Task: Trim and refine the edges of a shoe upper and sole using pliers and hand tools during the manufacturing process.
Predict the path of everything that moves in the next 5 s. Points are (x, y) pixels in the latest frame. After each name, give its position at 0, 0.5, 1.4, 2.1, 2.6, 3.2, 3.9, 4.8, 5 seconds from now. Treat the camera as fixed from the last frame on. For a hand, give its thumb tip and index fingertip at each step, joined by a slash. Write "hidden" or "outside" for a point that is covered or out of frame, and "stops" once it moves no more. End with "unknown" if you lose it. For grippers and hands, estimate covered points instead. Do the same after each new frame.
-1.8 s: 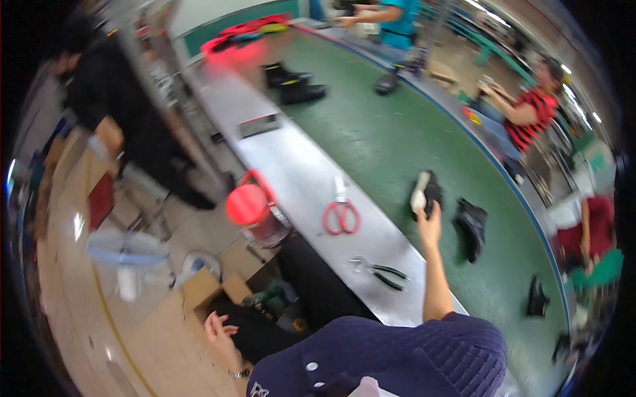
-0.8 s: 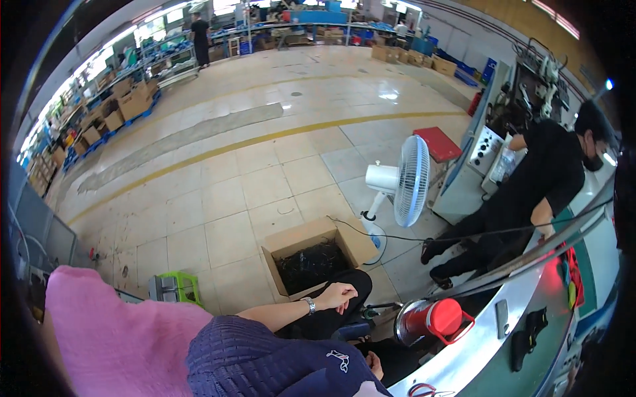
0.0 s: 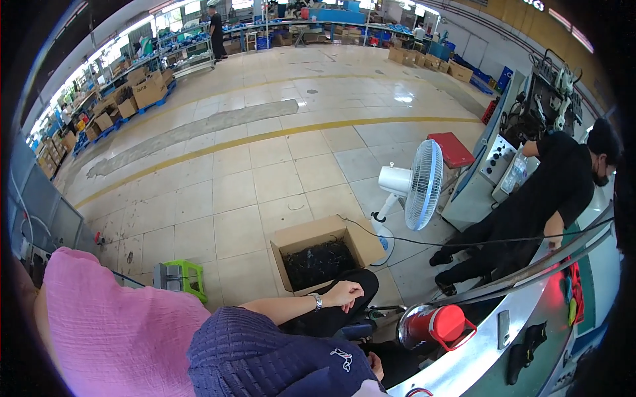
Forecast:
black ankle boot with white insole: (518, 362) (518, 362) (518, 362) (510, 376) outside (414, 373) (360, 328) (366, 328) (369, 326)
green-handled lasting pliers: outside outside outside outside outside outside outside (391, 335) (392, 333)
left hand: (362, 293)/(361, 298) (412, 360)/(415, 367) (432, 377)/(446, 369) (433, 379)/(449, 372) outside/(465, 396) (366, 381)/(427, 350) (375, 324)/(371, 316) (388, 314)/(396, 309) (389, 314)/(398, 308)
right hand: (367, 356)/(371, 353) (395, 360)/(394, 355) (491, 371)/(493, 368) (513, 378)/(509, 382) outside outside outside (379, 342)/(396, 332) (376, 345)/(397, 334)

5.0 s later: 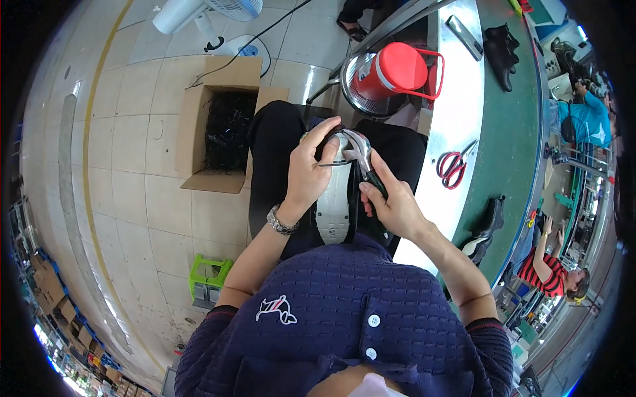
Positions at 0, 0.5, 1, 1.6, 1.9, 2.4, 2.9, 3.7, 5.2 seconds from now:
green-handled lasting pliers: (367, 169) (369, 164) (371, 136) (419, 173) (449, 215) (442, 226) (442, 226) (442, 226) (437, 216)
red-handled scissors: (454, 165) (454, 165) (454, 165) (454, 165) (454, 165) (453, 166) (398, 218) (374, 237) (462, 173)
left hand: (336, 141)/(337, 122) (313, 158)/(331, 137) (316, 154)/(332, 137) (312, 147)/(331, 124) (305, 148)/(332, 127) (314, 164)/(308, 135) (326, 177)/(315, 154) (313, 191)/(308, 180) (309, 169)/(298, 136)
right hand: (364, 188)/(369, 149) (378, 182)/(372, 136) (364, 162)/(371, 116) (394, 190)/(413, 158) (426, 221)/(447, 212) (436, 170)/(442, 170) (406, 209)/(393, 205) (360, 220)/(360, 242) (437, 209)/(455, 207)

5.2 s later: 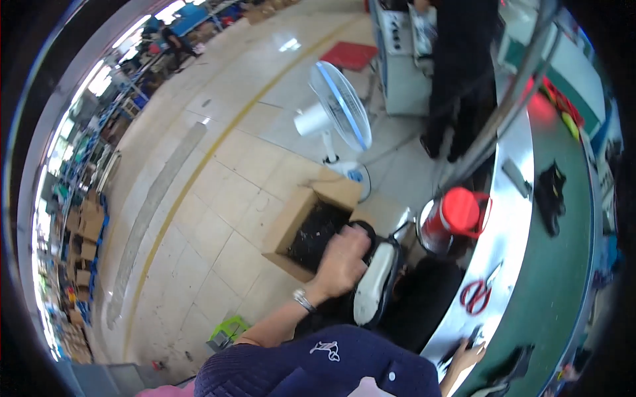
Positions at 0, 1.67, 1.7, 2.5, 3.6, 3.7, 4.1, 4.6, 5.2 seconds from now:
black ankle boot with white insole: (376, 282) (417, 263) (418, 263) (420, 261) (419, 263) (417, 262) (416, 258) (419, 259) (408, 278)
green-handled lasting pliers: (467, 346) (448, 279) (450, 277) (457, 270) (438, 268) (439, 269) (431, 258) (421, 262) (443, 277)
left hand: (362, 265)/(362, 239) (408, 281)/(426, 256) (409, 280)/(426, 256) (418, 274)/(429, 254) (414, 275)/(425, 250) (403, 266)/(416, 242) (402, 266)/(413, 248) (396, 269)/(406, 243) (381, 282)/(377, 233)
right hand: (469, 339)/(487, 339) (443, 296)/(449, 267) (444, 293)/(451, 263) (451, 274)/(465, 251) (436, 279)/(451, 251) (437, 279)/(448, 249) (428, 275)/(442, 242) (420, 274)/(432, 244) (437, 284)/(446, 262)

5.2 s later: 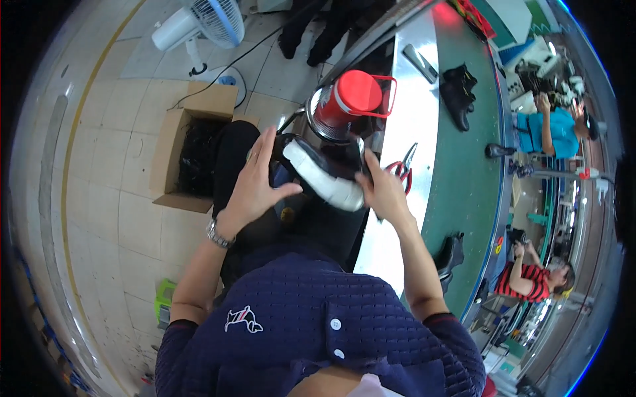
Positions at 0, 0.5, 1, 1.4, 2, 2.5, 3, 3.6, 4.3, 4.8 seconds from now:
black ankle boot with white insole: (322, 176) (280, 184) (286, 188) (287, 190) (284, 192) (285, 186) (288, 187) (288, 187) (286, 186) (283, 189)
green-handled lasting pliers: (365, 167) (302, 196) (287, 198) (294, 206) (285, 150) (283, 168) (268, 189) (286, 220) (247, 220) (291, 213)
left hand: (295, 187)/(276, 131) (252, 193)/(253, 191) (267, 206)/(263, 193) (270, 172)/(283, 163) (280, 178)/(279, 156) (283, 191)/(280, 163) (282, 212)/(274, 164) (257, 191)/(273, 173) (278, 219)/(275, 185) (251, 200)/(269, 178)
right hand: (359, 177)/(363, 151) (312, 218)/(296, 183) (310, 214)/(281, 185) (310, 222)/(288, 191) (313, 168)/(287, 135) (299, 186)/(276, 154) (288, 207)/(264, 170) (319, 220)/(274, 215) (291, 219)/(242, 195) (318, 213)/(265, 218)

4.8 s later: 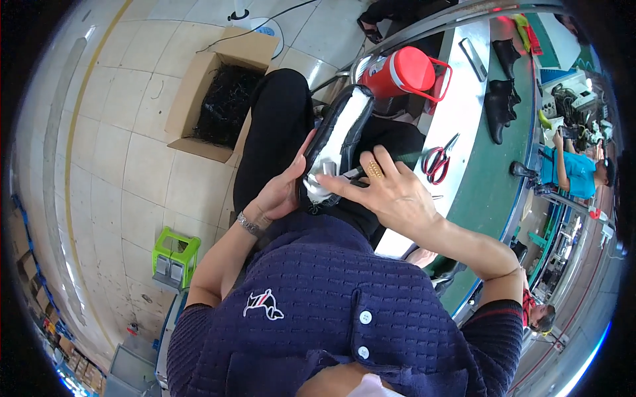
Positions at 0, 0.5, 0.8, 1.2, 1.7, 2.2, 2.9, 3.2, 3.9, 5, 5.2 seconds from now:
black ankle boot with white insole: (336, 148) (334, 143) (330, 148) (333, 145) (332, 151) (329, 148) (333, 150) (341, 139) (344, 178) stops
green-handled lasting pliers: (348, 176) (277, 198) (281, 210) (318, 178) (366, 93) (371, 120) (375, 132) (418, 174) (379, 219) (378, 217) (375, 213)
left hand: (301, 153)/(319, 134) (315, 174)/(316, 140) (323, 202)/(327, 189) (319, 203)/(321, 187) (333, 153)/(322, 121) (334, 159)/(325, 121) (343, 156)/(338, 125) (339, 188)/(332, 119) (363, 161)/(352, 153) (358, 148)/(350, 161) (360, 152)/(349, 165)
right hand: (373, 181)/(320, 175) (341, 194)/(295, 170) (337, 209)/(294, 190) (351, 193)/(309, 165) (365, 127)/(358, 78) (372, 150)/(368, 109) (368, 159)/(365, 120) (410, 173)/(391, 168) (360, 206)/(354, 230) (355, 200)/(360, 232) (352, 206)/(368, 234)

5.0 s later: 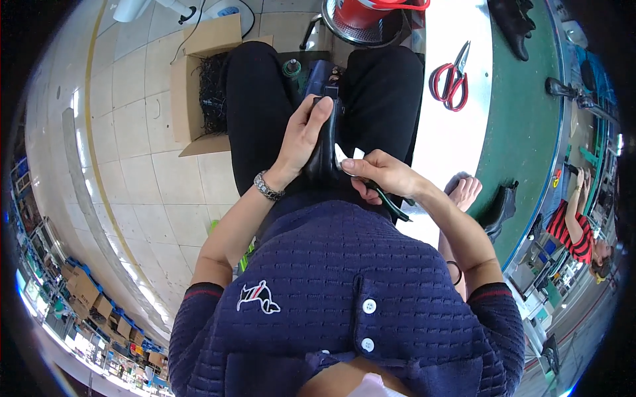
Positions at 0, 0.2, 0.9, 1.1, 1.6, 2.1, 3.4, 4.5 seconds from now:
black ankle boot with white insole: (324, 142) (325, 145) (326, 126) (324, 123) (324, 123) (341, 135) (357, 115) (422, 55)
green-handled lasting pliers: (368, 181) (365, 175) (365, 168) (380, 173) (435, 128) (442, 133) stops
left hand: (327, 100)/(329, 116) (331, 104)/(330, 121) (330, 82)/(330, 103) (323, 79)/(327, 100) (314, 96)/(325, 95) (347, 120)/(341, 109) (362, 84)/(369, 75) (381, 2)/(431, 40)
right hand: (344, 161)/(364, 195) (342, 170)/(376, 195) (344, 173)/(375, 187) (363, 175)/(391, 183) (434, 132)/(437, 119) (401, 139)/(405, 125) (376, 167)/(380, 117) (403, 119)/(452, 72)

